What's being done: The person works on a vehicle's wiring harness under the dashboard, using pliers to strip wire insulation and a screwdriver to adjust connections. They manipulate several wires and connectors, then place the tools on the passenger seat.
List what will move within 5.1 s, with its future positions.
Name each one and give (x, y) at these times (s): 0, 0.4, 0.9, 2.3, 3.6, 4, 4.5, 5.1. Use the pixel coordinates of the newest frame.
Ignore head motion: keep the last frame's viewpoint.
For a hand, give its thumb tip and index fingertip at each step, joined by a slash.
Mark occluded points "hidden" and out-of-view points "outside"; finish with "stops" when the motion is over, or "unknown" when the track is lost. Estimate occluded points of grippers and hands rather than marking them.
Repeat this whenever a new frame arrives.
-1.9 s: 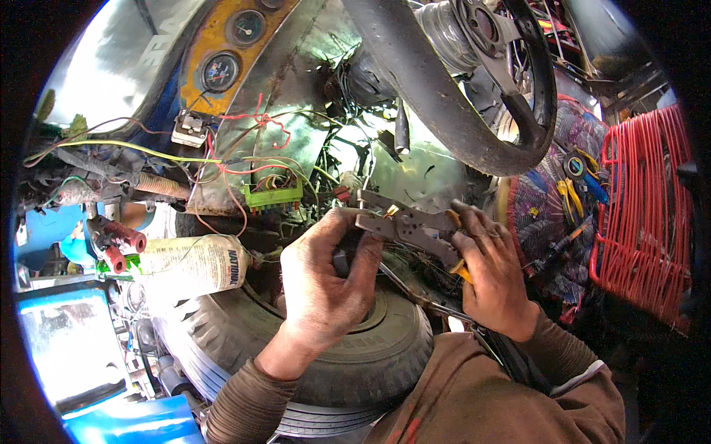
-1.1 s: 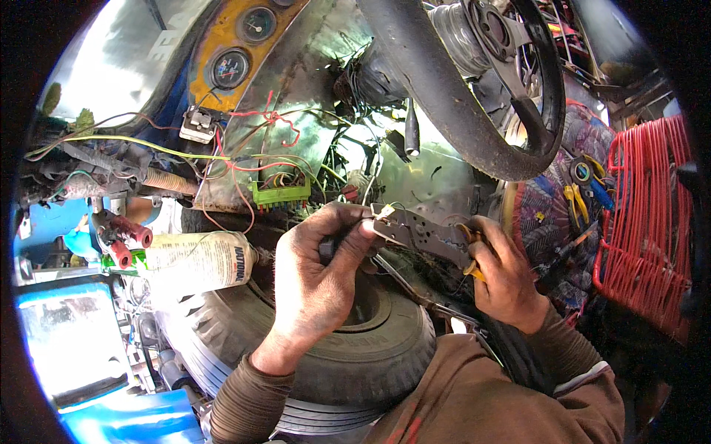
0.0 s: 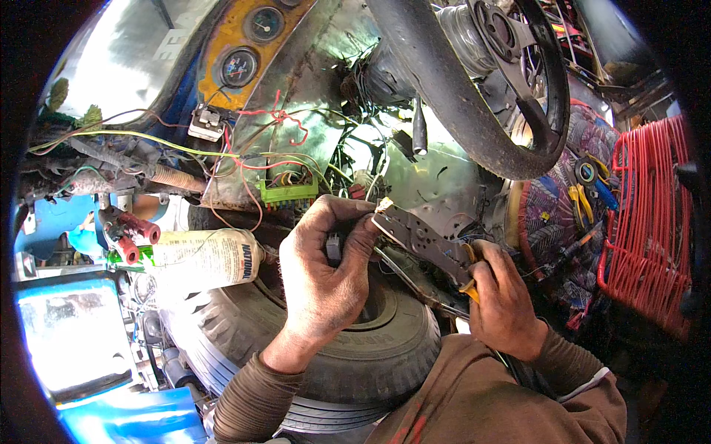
yellow-handled crimping pliers: (431, 244) (433, 234) (431, 239) (596, 213) stops
yellow connector with looped wires: hidden hidden hidden (383, 239) hidden hidden hidden (439, 232)
black plastic connector: (334, 246) (348, 252) (349, 253) hidden hidden hidden hidden (350, 197)
left hand: (374, 218)/(371, 215) (387, 226)/(385, 226) (387, 227)/(382, 218) (341, 201)/(346, 195) (393, 270)/(403, 268) (405, 259)/(376, 232) (393, 239)/(374, 199) (332, 191)/(357, 200)
right hand: (472, 291)/(471, 269) (477, 271)/(470, 240) (473, 279)/(470, 253) (436, 206)/(416, 204) (396, 230)/(401, 193) (408, 224)/(413, 192) (412, 217)/(414, 179) (401, 221)/(394, 199)

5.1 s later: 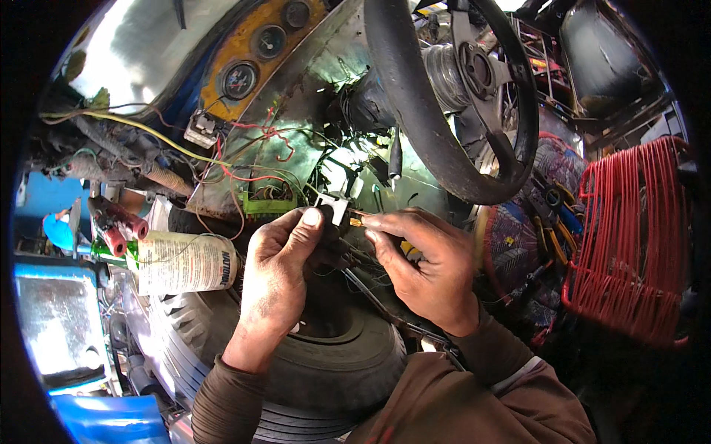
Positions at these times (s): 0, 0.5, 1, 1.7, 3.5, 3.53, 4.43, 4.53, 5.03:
yellow connector with looped wires: (409, 249) hidden hidden (406, 238) (391, 258) (391, 258) (387, 260) (388, 260) (301, 242)
black plastic connector: (331, 213) (345, 217) (345, 219) (375, 247) (400, 254) (400, 254) (406, 250) (408, 251) hidden
left hand: (316, 206)/(336, 216) (334, 215)/(346, 223) (336, 218)/(351, 228) (375, 256)/(376, 256) (395, 249)/(394, 235) (397, 249)/(396, 235) (402, 234)/(405, 239) (403, 236)/(405, 241) (341, 239)/(329, 239)
right hand: (375, 237)/(370, 217) (370, 244)/(366, 220) (376, 241)/(373, 220) (418, 294)/(428, 272) (401, 257)/(400, 253) (401, 258)/(400, 253) (400, 281)/(408, 234) (400, 277)/(408, 236) (424, 266)/(423, 257)

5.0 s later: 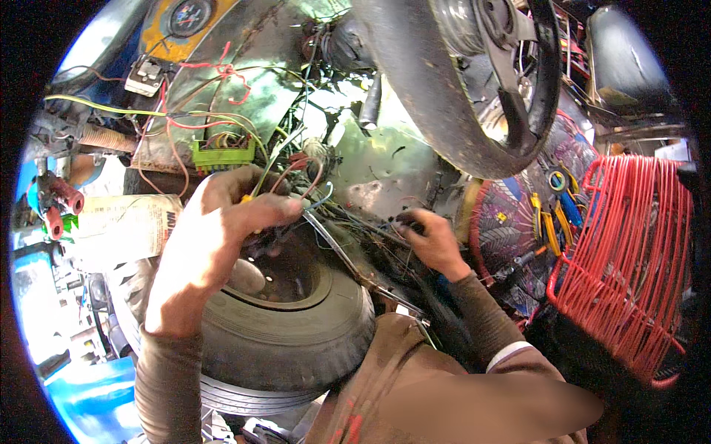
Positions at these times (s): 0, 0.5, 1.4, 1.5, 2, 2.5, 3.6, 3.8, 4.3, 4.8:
yellow connector with looped wires: (248, 201) (254, 206) (285, 195) (295, 192) (275, 208) (269, 195) (277, 204) (278, 201) (287, 208) (283, 205)
left hand: (293, 200)/(285, 197) (287, 210)/(274, 215) (310, 225)/(304, 213) (308, 230)/(298, 212) (318, 215)/(303, 211) (300, 198)/(310, 195) (323, 206)/(318, 185) (321, 203)/(315, 184) (320, 216)/(317, 194) (323, 206)/(318, 192)
right hand: (402, 228)/(403, 218) (354, 207)/(350, 203) (379, 207)/(375, 201) (375, 210)/(372, 204) (383, 229)/(382, 226) (334, 219)/(333, 201) (317, 241)/(332, 239) (320, 239)/(335, 237) (321, 245)/(325, 219) (327, 241)/(336, 199)

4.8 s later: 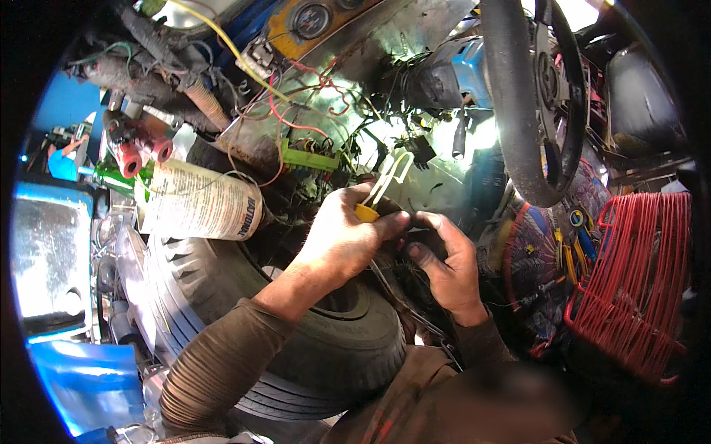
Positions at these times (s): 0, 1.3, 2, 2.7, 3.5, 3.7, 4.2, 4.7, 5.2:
yellow connector with looped wires: (367, 213) (391, 228) (384, 223) (390, 218) (380, 228) (370, 223) (344, 210) (366, 225) (373, 225)
black plastic connector: hidden (406, 225) (399, 223) (404, 220) (390, 237) (392, 233) (360, 205) (385, 215) (402, 218)
roll of black electrical tape: (577, 219) (577, 219) (577, 219) (577, 219) (577, 219) (577, 219) (577, 219) (584, 213) (403, 255)
left hand: (406, 218)/(398, 207) (401, 210)/(403, 217) (386, 204)/(392, 215) (404, 223)/(406, 214) (400, 243)/(392, 224) (396, 244)/(386, 219) (369, 218)/(354, 197) (396, 217)/(386, 213) (395, 209)/(386, 212)
right hand: (400, 250)/(411, 215) (401, 244)/(422, 221) (396, 241)/(413, 215) (399, 238)/(418, 215) (424, 233)/(413, 199) (410, 222)/(398, 203) (530, 228)/(530, 207) (572, 231)/(577, 217) (390, 294)/(397, 262)

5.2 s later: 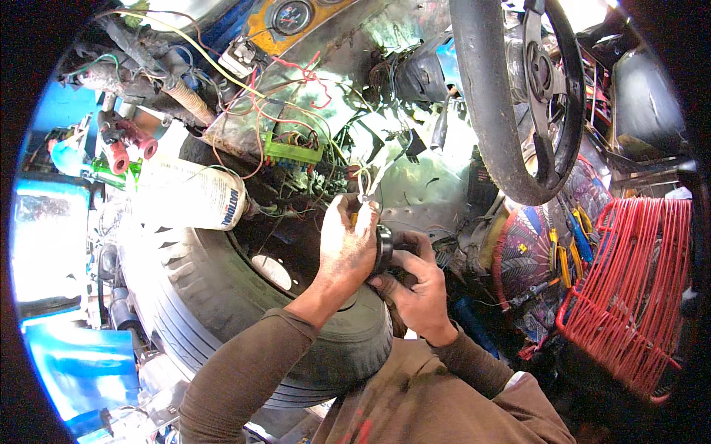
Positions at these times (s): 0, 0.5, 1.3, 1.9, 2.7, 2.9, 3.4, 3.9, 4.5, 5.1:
yellow connector with looped wires: (355, 218) (385, 218) (372, 223) (355, 236) (366, 235) (367, 236) (369, 239) (373, 233) (375, 224) (376, 222)
black plastic connector: (382, 212) (399, 215) (384, 219) (370, 230) (375, 233) (377, 233) (381, 233) (381, 230) (380, 222) (383, 219)
roll of black electrical tape: (382, 249) (406, 265) (403, 263) (404, 225) (428, 227) (412, 210) (382, 196) (385, 194) (392, 190) (389, 185)
left hand: (377, 202)/(370, 205) (408, 219)/(397, 205) (388, 218)/(376, 209) (378, 232)/(363, 210) (379, 237)/(374, 214) (382, 244)/(377, 219) (389, 244)/(374, 233) (387, 240)/(375, 230) (380, 244)/(383, 236) (388, 239)/(383, 232)
right hand: (370, 287)/(378, 256) (415, 265)/(414, 247) (398, 280)/(387, 270) (384, 236)/(384, 219) (403, 242)/(410, 231) (399, 230)/(411, 221) (416, 217)/(401, 191) (412, 211)/(402, 191) (409, 213)/(408, 195) (414, 211)/(410, 194)

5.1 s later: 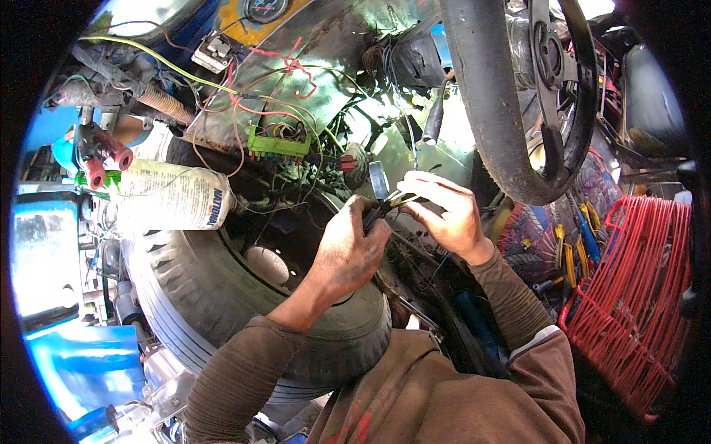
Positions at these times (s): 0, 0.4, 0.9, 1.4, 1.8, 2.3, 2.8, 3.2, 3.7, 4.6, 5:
roll of black electrical tape: (378, 181) (379, 184) (377, 191) (375, 188) (362, 183) (389, 215) (394, 201) (372, 179) (372, 178) (357, 188) (379, 217)
left hand: (381, 234)/(377, 227) (386, 228)/(380, 213) (383, 223)/(373, 210) (383, 216)/(372, 184) (378, 211)/(373, 196) (374, 209)/(366, 200) (377, 215)/(366, 200) (380, 209)/(361, 206) (375, 207)/(357, 204) (374, 201)/(356, 216) (361, 213)/(366, 208)
right hand: (410, 204)/(406, 187) (413, 203)/(399, 190) (408, 213)/(398, 199) (404, 210)/(396, 202) (416, 208)/(411, 175) (378, 234)/(385, 212) (390, 214)/(408, 205) (400, 211)/(388, 187) (391, 213)/(384, 192) (395, 205)/(389, 198) (382, 238)/(389, 203)

